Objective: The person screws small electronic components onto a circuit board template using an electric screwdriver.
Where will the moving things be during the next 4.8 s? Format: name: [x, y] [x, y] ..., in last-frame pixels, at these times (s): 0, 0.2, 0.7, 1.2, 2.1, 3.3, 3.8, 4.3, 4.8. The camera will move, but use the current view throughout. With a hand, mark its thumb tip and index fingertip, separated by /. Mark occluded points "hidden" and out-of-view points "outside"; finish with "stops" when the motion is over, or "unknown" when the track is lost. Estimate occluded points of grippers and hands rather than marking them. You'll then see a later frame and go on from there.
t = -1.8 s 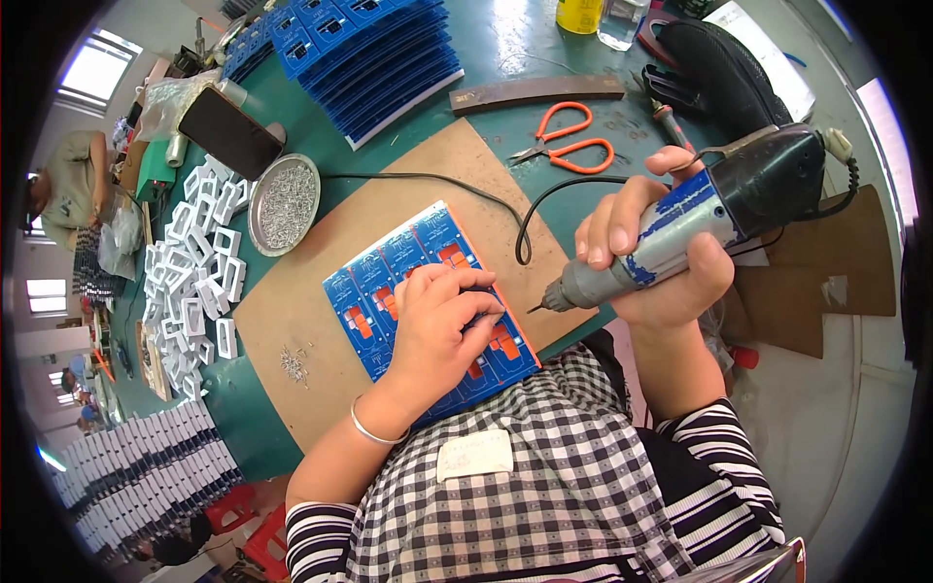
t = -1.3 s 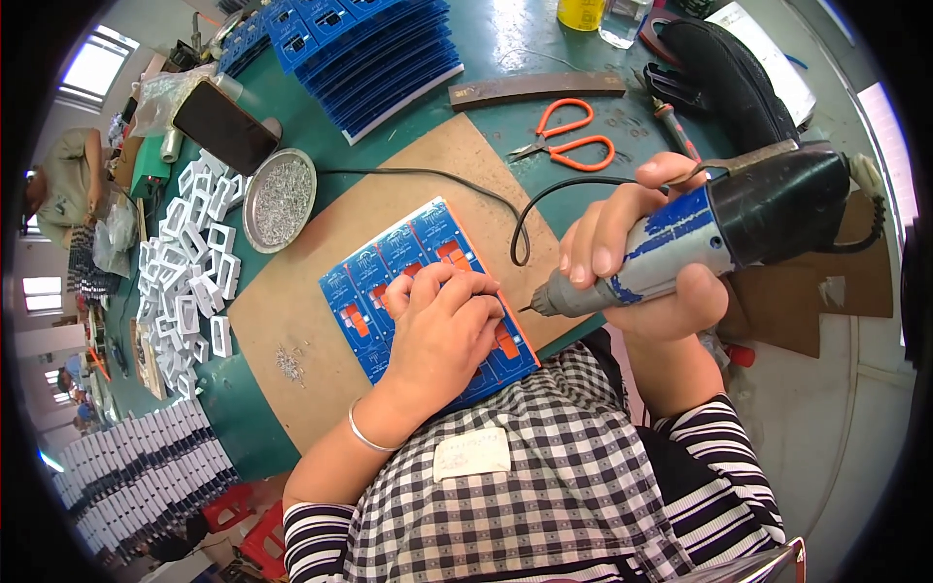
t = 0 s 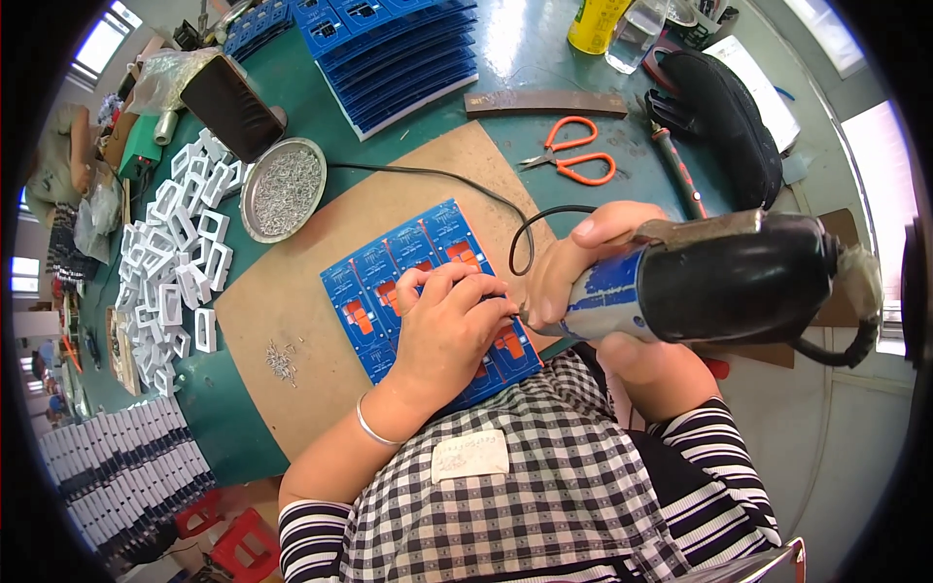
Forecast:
blue, grey and black electric screwdriver: [663, 289] [650, 301] [579, 304] [614, 192] [705, 257] [705, 325] [678, 361] [643, 354] [685, 281]
left hand: [499, 322]/[505, 310] [496, 323]/[502, 312] [285, 332]/[279, 321] [288, 349]/[284, 349] [431, 368]/[437, 354] [524, 365]/[517, 357] [535, 363]/[531, 348] [301, 345]/[293, 338] [293, 343]/[286, 341]
right hand: [568, 352]/[563, 223] [557, 366]/[563, 231] [553, 378]/[532, 230] [652, 182]/[579, 128] [748, 270]/[685, 181] [679, 384]/[650, 248] [667, 422]/[643, 284] [633, 431]/[603, 300] [716, 321]/[646, 206]

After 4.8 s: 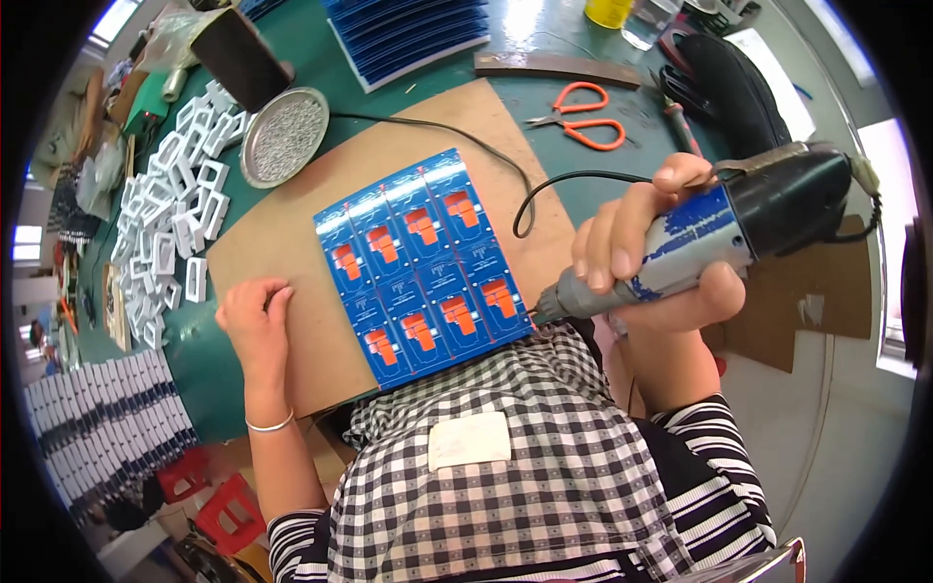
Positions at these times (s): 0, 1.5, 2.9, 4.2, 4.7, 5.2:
blue, grey and black electric screwdriver: [703, 233] [669, 322] [659, 226] [655, 326] [577, 371] [588, 218]
left hand: [285, 291]/[278, 288] [491, 338]/[491, 325] [314, 299]/[307, 297] [485, 339]/[481, 328] [327, 292]/[323, 284] [281, 303]/[277, 300]
right hand: [735, 281]/[663, 152] [601, 412]/[581, 256] [706, 229]/[617, 140] [576, 405]/[560, 254] [518, 432]/[500, 315] [634, 239]/[535, 145]

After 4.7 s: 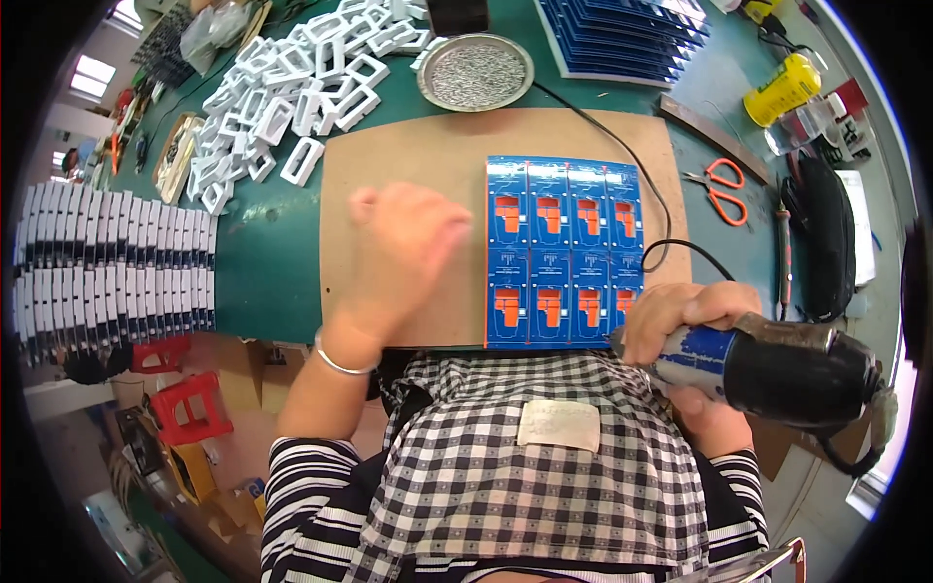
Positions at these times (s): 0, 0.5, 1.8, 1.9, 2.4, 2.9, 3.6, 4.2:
blue, grey and black electric screwdriver: [733, 367] [748, 267] [767, 350] [760, 347] [686, 385] [710, 261] [754, 311] [736, 347]
left hand: [460, 235]/[462, 226] [386, 227]/[386, 222] [558, 337]/[562, 331] [556, 337]/[562, 330] [537, 314]/[539, 302] [383, 201]/[383, 199] [536, 335]/[547, 331] [540, 336]/[552, 330]
right hand: [659, 413]/[694, 310] [775, 293]/[726, 200] [735, 428]/[732, 280] [713, 427]/[713, 279] [599, 428]/[635, 325] [721, 293]/[681, 201] [778, 348]/[734, 233] [653, 394]/[678, 270]

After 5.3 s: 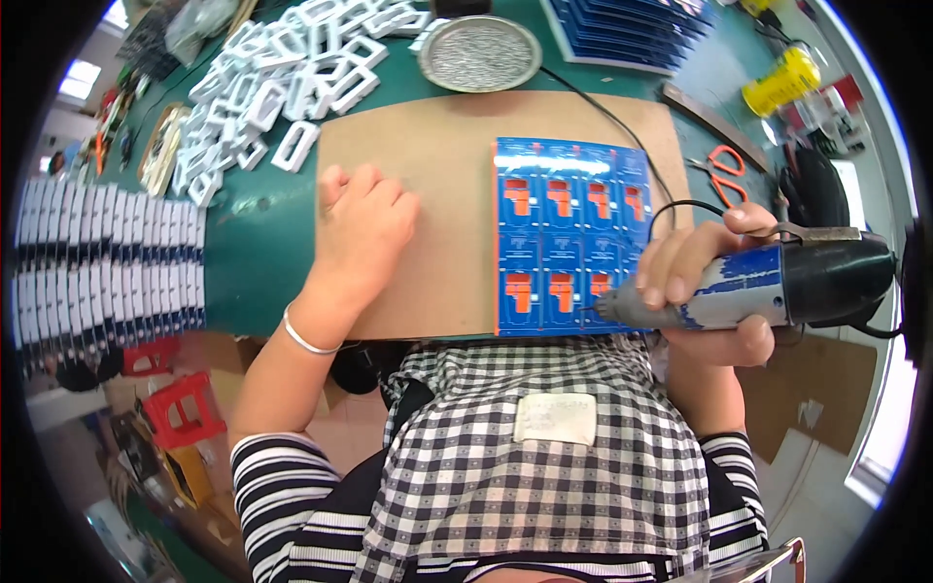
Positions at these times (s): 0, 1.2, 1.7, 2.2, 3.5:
blue, grey and black electric screwdriver: [751, 287] [751, 318] [761, 321] [768, 311] [757, 342]
left hand: [403, 215]/[405, 213] [402, 222]/[405, 215] [394, 222]/[391, 216] [508, 334]/[518, 327] [530, 330]/[530, 319]
right hand: [773, 324]/[730, 185] [762, 389]/[745, 239] [747, 374]/[726, 235] [767, 375]/[731, 230] [714, 390]/[726, 266]

